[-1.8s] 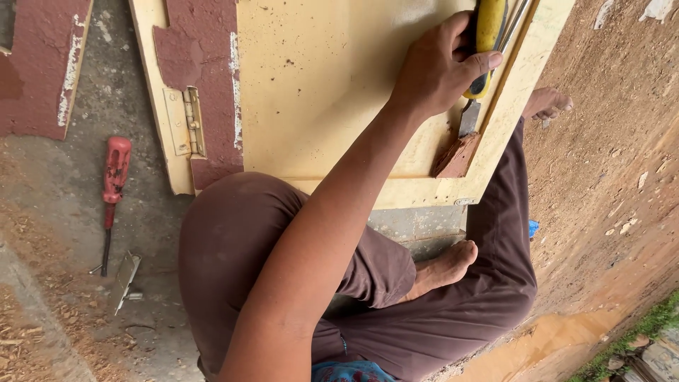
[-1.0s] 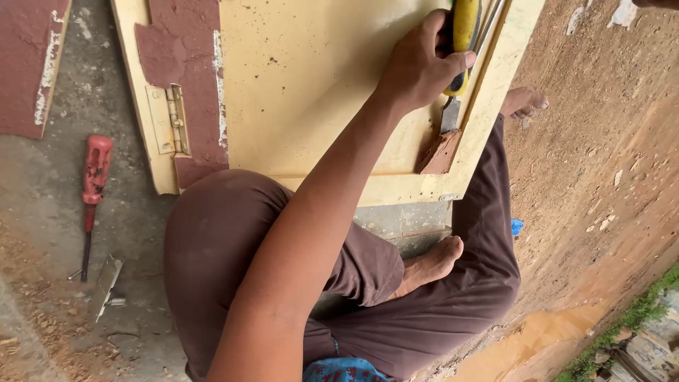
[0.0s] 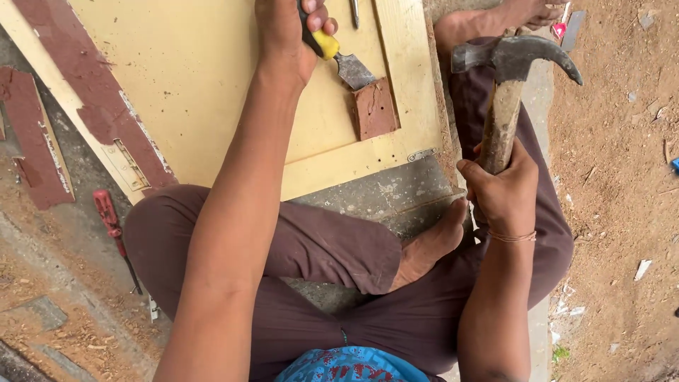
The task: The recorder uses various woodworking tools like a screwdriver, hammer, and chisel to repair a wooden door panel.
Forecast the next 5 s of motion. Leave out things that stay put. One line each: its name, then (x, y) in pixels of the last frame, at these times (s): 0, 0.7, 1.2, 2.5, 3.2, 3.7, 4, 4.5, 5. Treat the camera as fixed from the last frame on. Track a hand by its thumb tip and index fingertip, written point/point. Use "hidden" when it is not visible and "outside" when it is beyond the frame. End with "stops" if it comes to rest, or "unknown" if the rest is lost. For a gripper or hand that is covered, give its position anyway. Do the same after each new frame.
yellow and black handled chisel: (324, 45) (355, 79) (408, 83) (499, 98) (552, 64) (538, 86) (524, 88) (524, 113) (495, 98)
claw hammer with wooden handle: (505, 106) (475, 111) (505, 112) (595, 156) (649, 183) (641, 189) (635, 194) (609, 195) (565, 181)
left hand: outside (383, 37)/(369, 67) (458, 59)/(413, 61) (498, 125)/(491, 115) (549, 80)/(541, 56) (525, 104)/(529, 86) (513, 105)/(509, 91) (519, 122)/(519, 107) (493, 113)/(496, 99)
right hand: (462, 163)/(479, 155) (455, 169)/(471, 153) (468, 169)/(483, 152) (577, 203)/(611, 204) (581, 201)/(600, 204) (580, 198)/(600, 202) (582, 200)/(600, 204) (566, 205)/(583, 205) (543, 200)/(563, 189)

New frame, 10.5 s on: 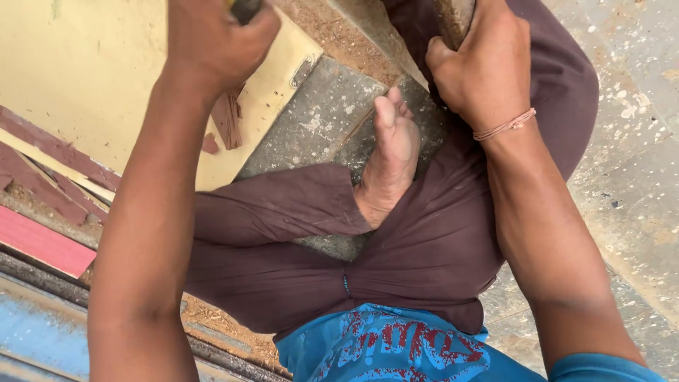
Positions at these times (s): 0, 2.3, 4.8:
claw hammer with wooden handle: (454, 19) (248, 175) (531, 140)
right hand: (438, 35)/(468, 11) (245, 124)/(256, 120) (443, 258)/(465, 201)

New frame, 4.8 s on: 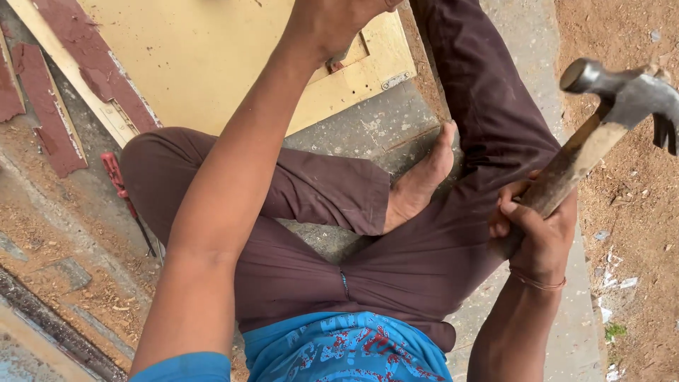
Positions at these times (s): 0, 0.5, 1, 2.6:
claw hammer with wooden handle: (584, 149) (620, 167) (595, 132) (554, 113)
right hand: (507, 210)/(537, 172) (572, 166)/(607, 150) (564, 138)/(587, 127) (516, 142)/(532, 126)

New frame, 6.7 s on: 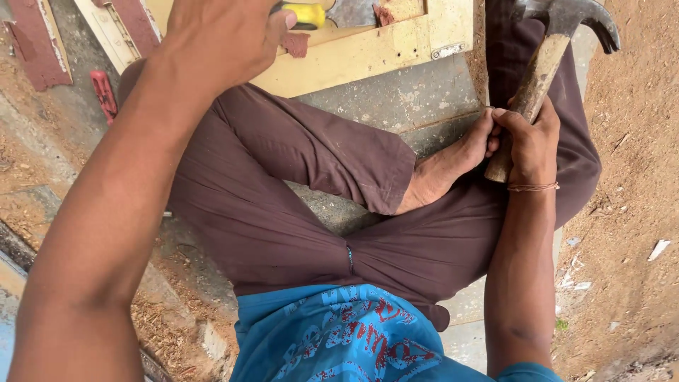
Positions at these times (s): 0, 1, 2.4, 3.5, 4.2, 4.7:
yellow and black handled chisel: (313, 15) (289, 18) outside stops
claw hammer with wooden handle: (539, 76) (536, 82) (540, 92) (278, 12) stops
black metal pincers: hidden hidden hidden hidden outside (400, 23)
small reddish-brown wood fragment: (383, 15) (434, 31) stops
left hand: (301, 34)/(272, 11) (300, 40)/(283, 18) (383, 17)/(378, 16) outside (416, 5)/outside (381, 14)/(386, 2)
right hand: (500, 111)/(513, 104) (503, 108)/(514, 103) (496, 124)/(510, 121) outside (402, 16)/outside outside

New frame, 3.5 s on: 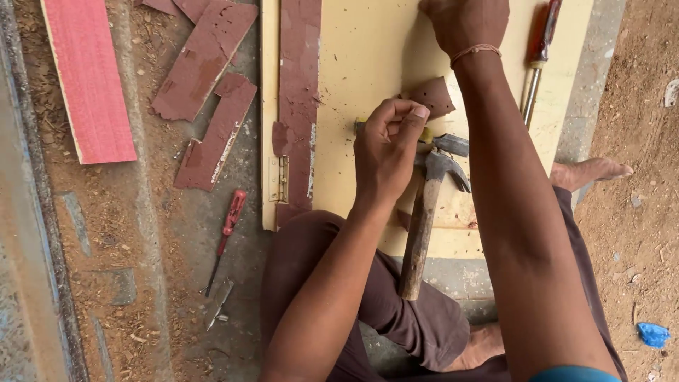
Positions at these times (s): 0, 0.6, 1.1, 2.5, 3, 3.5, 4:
claw hammer with wooden handle: (426, 212) (426, 212) (426, 212) (426, 212) (426, 212) (426, 212) (412, 238)
black metal pincers: hidden (583, 258) (544, 262) hidden (516, 213) (338, 272) (109, 348)
left hand: (422, 109)/(423, 114) (541, 245)/(544, 226) (511, 237)/(516, 231) unknown
right hand: outside/(447, 4) (582, 286)/(611, 274) (641, 299)/(633, 264) unknown

